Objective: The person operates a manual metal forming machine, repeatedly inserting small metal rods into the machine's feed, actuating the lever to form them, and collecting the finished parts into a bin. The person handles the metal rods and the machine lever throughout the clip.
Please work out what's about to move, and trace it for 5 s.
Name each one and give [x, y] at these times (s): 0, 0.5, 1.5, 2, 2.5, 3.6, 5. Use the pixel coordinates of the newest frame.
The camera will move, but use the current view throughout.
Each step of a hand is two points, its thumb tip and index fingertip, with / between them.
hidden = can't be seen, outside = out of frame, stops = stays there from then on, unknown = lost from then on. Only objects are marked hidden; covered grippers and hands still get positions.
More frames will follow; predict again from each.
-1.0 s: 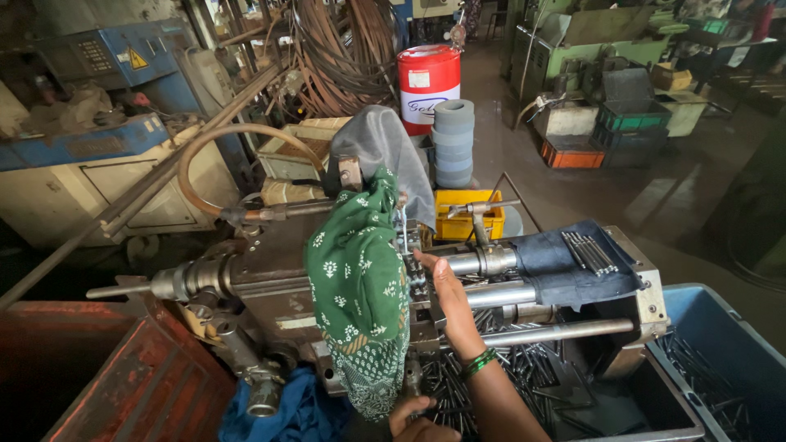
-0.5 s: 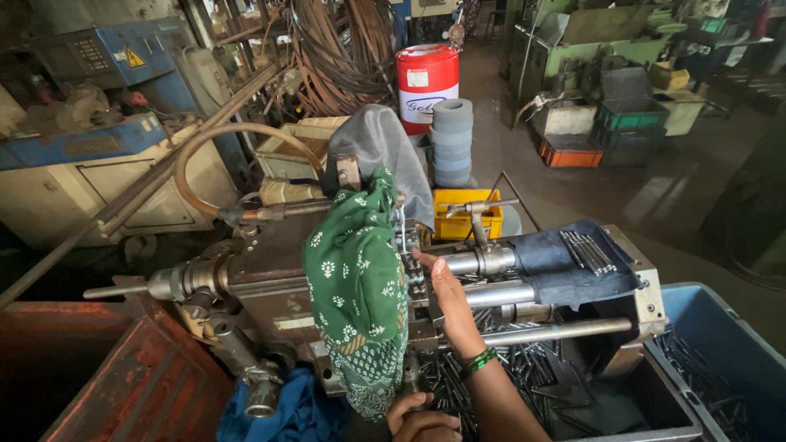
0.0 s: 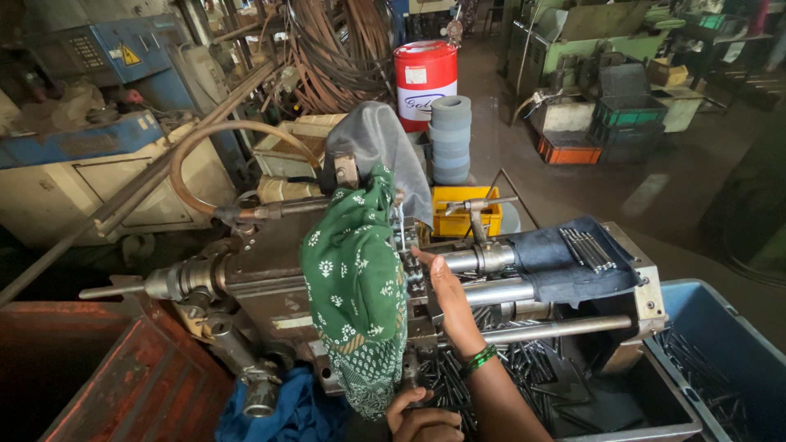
left hand: [452, 431]/[455, 432] [454, 431]/[456, 431] [453, 423]/[455, 426] [452, 418]/[455, 426] [445, 427]/[454, 429] [442, 427]/[451, 439] [442, 415]/[451, 425]
right hand: [441, 259]/[414, 252] [441, 259]/[414, 252] [444, 260]/[417, 252] [444, 259]/[417, 252] [440, 256]/[435, 269] [553, 233]/[558, 227] [482, 263]/[480, 251]

